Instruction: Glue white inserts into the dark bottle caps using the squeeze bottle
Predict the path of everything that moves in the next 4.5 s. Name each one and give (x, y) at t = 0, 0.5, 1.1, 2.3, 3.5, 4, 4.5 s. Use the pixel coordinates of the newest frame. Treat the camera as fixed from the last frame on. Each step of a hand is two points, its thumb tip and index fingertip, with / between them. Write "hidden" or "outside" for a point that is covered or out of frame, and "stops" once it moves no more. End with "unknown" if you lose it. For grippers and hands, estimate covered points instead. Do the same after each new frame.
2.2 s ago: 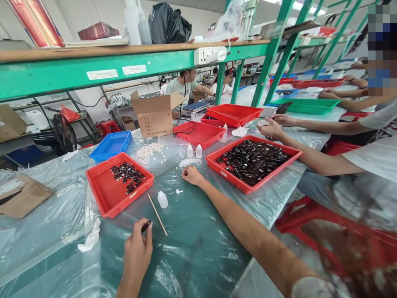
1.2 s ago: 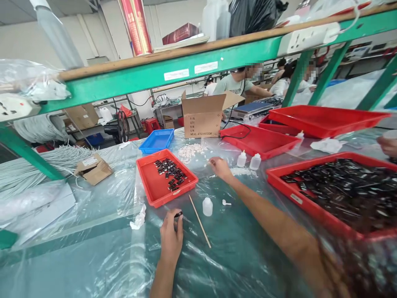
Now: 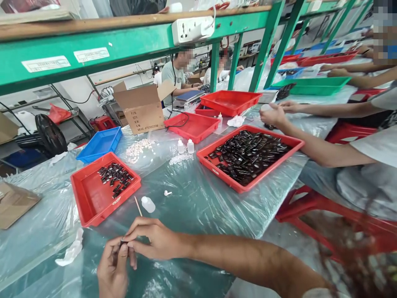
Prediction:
right hand: (129, 241)/(123, 251) (166, 176)/(164, 177) (173, 171)/(175, 169) (132, 246)/(132, 249) (140, 256)/(136, 268) (161, 187)/(155, 186) (168, 180)/(163, 178)

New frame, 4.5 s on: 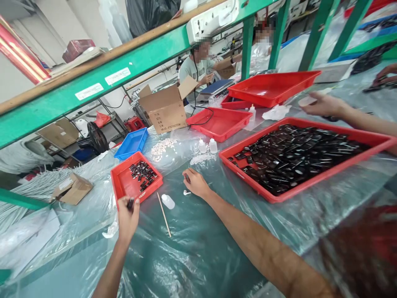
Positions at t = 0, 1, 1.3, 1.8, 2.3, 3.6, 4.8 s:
small red tray of dark caps: (136, 179) (112, 200) (113, 198) (113, 202) stops
translucent squeeze bottle: (168, 201) (168, 201) (168, 201) (168, 201) (168, 201) (168, 201) (159, 216)
right hand: (187, 179)/(183, 177) (187, 179)/(183, 179) (187, 180)/(183, 179) (187, 180)/(183, 180) (187, 180)/(183, 179) (138, 237)/(142, 230) (160, 222)/(153, 215)

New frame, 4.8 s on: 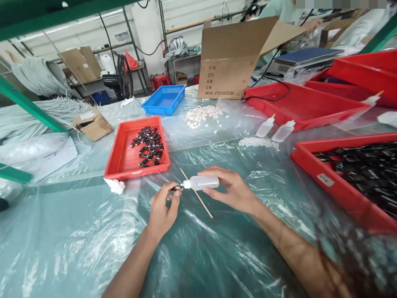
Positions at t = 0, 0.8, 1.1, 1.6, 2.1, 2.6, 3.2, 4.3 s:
translucent squeeze bottle: (202, 182) (201, 189) (203, 190) (201, 195) (205, 181) (204, 185) (199, 196) (201, 172)
right hand: (203, 188)/(197, 178) (202, 195)/(196, 186) (203, 195)/(198, 186) (206, 198)/(194, 192) (202, 187)/(204, 176) (202, 191)/(202, 181) (204, 202)/(188, 191) (199, 178)/(200, 168)

